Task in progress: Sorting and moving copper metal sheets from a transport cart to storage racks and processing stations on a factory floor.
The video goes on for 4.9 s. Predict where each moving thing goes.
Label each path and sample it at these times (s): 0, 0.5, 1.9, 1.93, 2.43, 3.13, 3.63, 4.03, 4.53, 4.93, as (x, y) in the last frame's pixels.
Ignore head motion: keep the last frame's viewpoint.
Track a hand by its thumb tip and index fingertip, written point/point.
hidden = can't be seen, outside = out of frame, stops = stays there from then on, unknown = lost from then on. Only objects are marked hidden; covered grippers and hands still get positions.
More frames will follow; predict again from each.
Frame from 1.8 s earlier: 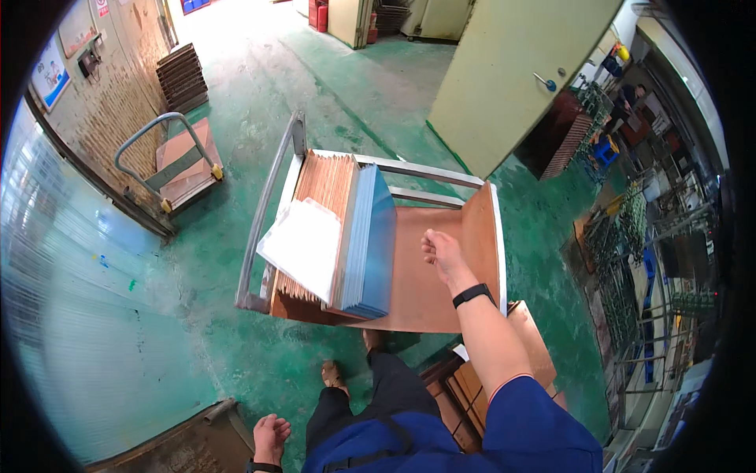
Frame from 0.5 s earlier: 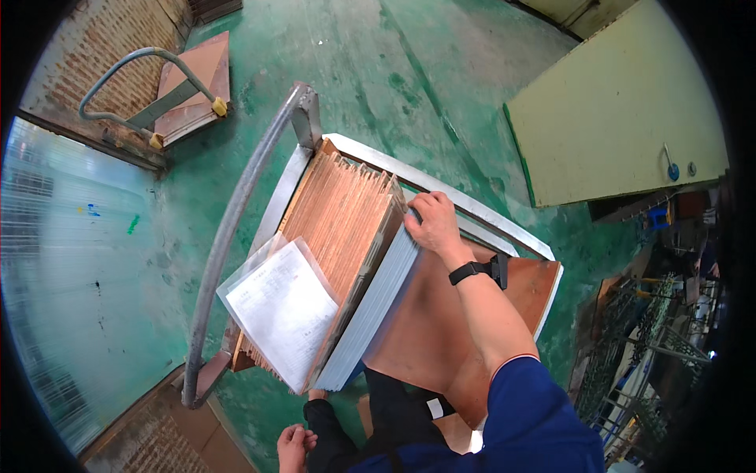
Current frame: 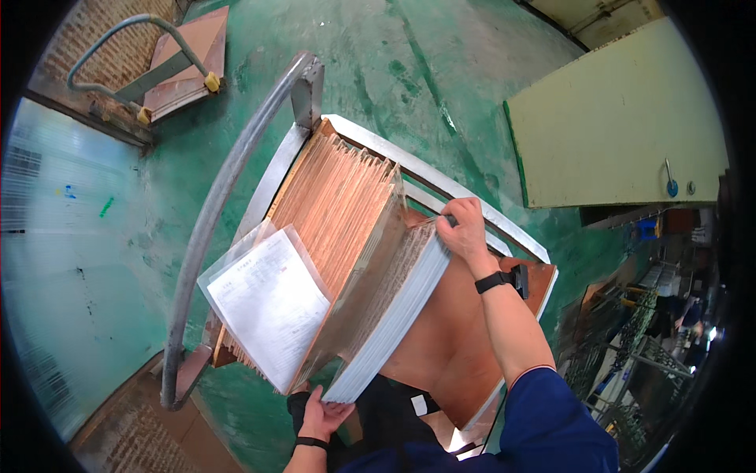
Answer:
stack of blue and silver patterned panels: (387, 310) (408, 311) (378, 366) (380, 365) (384, 369) (365, 392) (310, 455) outside outside outside
left hand: (321, 388)/(338, 390) (364, 379)/(377, 377) (336, 422)/(350, 421) (339, 422)/(352, 421) (344, 417)/(354, 415) (325, 418)/(332, 424) outside/(315, 472) outside outside outside
right hand: (444, 219)/(447, 213) (464, 219)/(472, 206) (439, 295)/(447, 290) (438, 294)/(445, 289) (422, 310)/(443, 309) (437, 353)/(449, 354) (333, 416)/(347, 403) (236, 463)/(239, 444) outside outside

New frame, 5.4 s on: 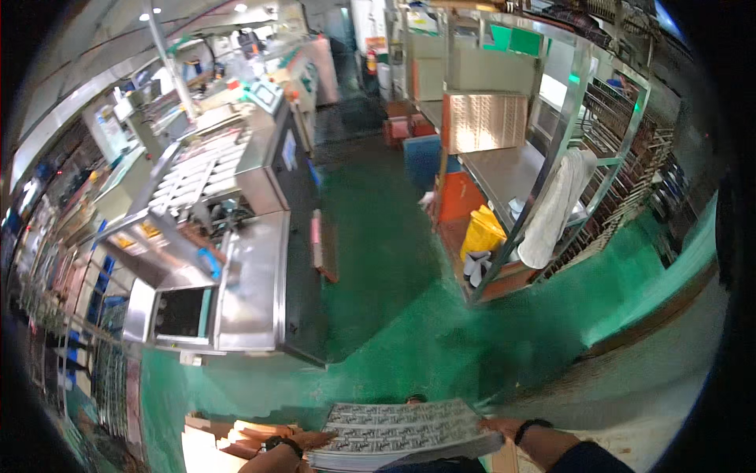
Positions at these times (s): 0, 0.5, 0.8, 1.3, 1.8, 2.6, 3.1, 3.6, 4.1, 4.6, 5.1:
stack of blue and silver patterned panels: (402, 432) (390, 285) (381, 210) (380, 176) (386, 159) (388, 158) (397, 152) (411, 151) (405, 144) (405, 144) hidden
left hand: (335, 433)/(333, 438) (333, 314)/(331, 331) (331, 233)/(337, 244) (335, 200)/(335, 207) (353, 173)/(347, 184) (353, 201)/(350, 210) (374, 170)/(374, 177) (385, 158)/(394, 163) (360, 149)/(367, 156) (368, 137)/(369, 141) (389, 149)/(389, 152)
right hand: (481, 423)/(481, 427) (453, 282)/(462, 297) (432, 218)/(433, 230) (418, 178)/(420, 190) (423, 170)/(427, 180) (428, 145)/(437, 148) (438, 164)/(443, 167) (434, 154)/(436, 161) (414, 156)/(417, 165) (381, 164)/(378, 169) (410, 179)/(410, 185)

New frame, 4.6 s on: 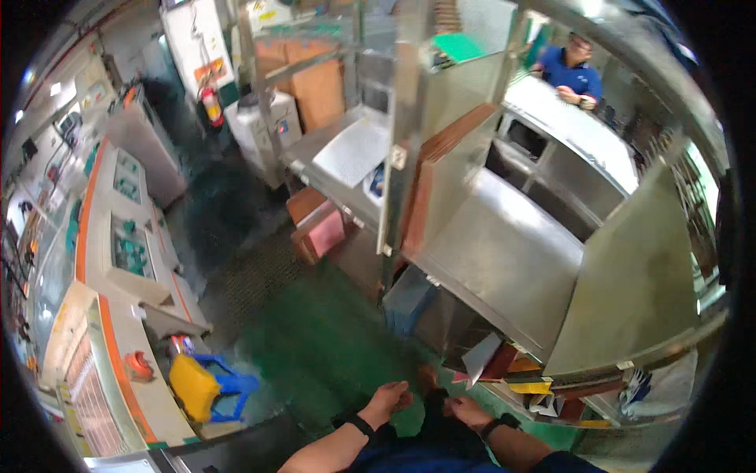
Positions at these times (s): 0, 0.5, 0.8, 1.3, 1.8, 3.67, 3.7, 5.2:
left hand: (404, 385)/(408, 388) (469, 393)/(463, 391) (560, 405)/(555, 408) (591, 432)/(588, 434) (607, 459)/(604, 458) unknown
right hand: (449, 403)/(445, 408) (505, 398)/(500, 397) (553, 462)/(545, 461) outside outside unknown

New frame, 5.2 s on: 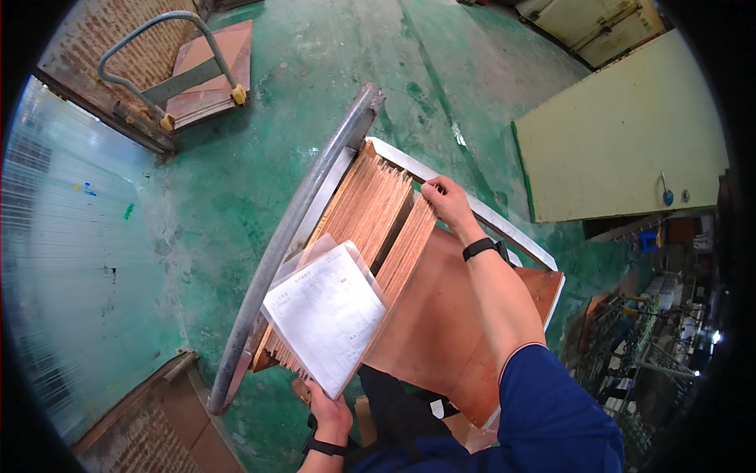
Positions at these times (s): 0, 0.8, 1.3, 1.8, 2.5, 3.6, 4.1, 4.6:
stack of copper sheets with sleeved paperwork: (380, 284) (435, 307) (442, 314) (417, 351) (414, 364) (384, 413) (307, 468) outside
left hand: (306, 382)/(319, 370) (384, 374)/(400, 373) (392, 381)/(405, 380) (356, 415)/(370, 413) (361, 415)/(375, 413) (332, 435)/(341, 434) outside outside
right hand: (425, 188)/(426, 190) (483, 218)/(485, 225) (492, 235)/(503, 237) (469, 287)/(477, 288) (455, 309)/(468, 311) (443, 389)/(451, 381) (293, 439)/(306, 435) outside

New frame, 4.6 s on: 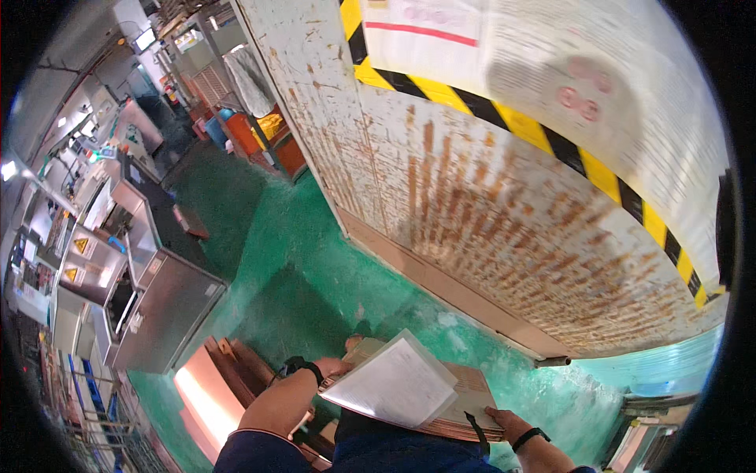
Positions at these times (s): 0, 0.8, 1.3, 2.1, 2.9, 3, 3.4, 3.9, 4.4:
stack of copper sheets with sleeved paperwork: (413, 388) (351, 290) (351, 269) (361, 244) (361, 230) stops
left hand: (357, 365)/(351, 376) (307, 255)/(307, 267) (321, 240)/(317, 247) (311, 207)/(319, 217) (345, 271)/(342, 271) (371, 271)/(366, 276) (480, 373)/(474, 369) (543, 444)/(537, 441) outside
right hand: (487, 412)/(482, 419) (395, 305)/(389, 315) (388, 291)/(385, 297) (420, 265)/(406, 267) (404, 375)/(396, 373) (395, 401)/(385, 395) outside unknown

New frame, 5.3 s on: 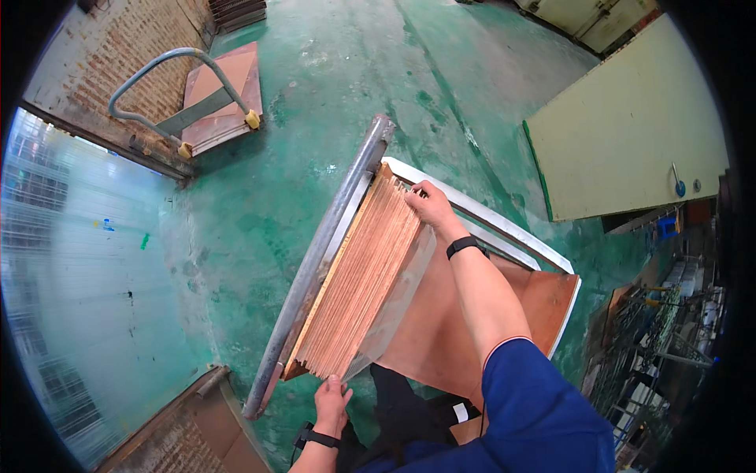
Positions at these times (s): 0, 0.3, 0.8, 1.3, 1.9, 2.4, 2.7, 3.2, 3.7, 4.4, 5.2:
stack of copper sheets: (372, 284) (380, 292) (423, 313) (434, 316) (445, 325) (416, 369) (423, 372) (409, 376) (363, 418) outside outside
left hand: (334, 377)/(341, 378) (337, 382)/(344, 380) (347, 385)/(376, 393) (382, 375)/(397, 378) (392, 382)/(407, 386) (354, 417)/(365, 420) (358, 416)/(369, 417) (352, 416)/(365, 420) (326, 462)/(333, 454) outside outside
right hand: (408, 196)/(414, 191) (415, 200)/(419, 197) (462, 215)/(459, 212) (471, 217)/(468, 219) (503, 243)/(503, 252) (474, 307)/(474, 310) (454, 320)/(465, 325) (449, 362)/(468, 352) (381, 434)/(391, 421) outside outside

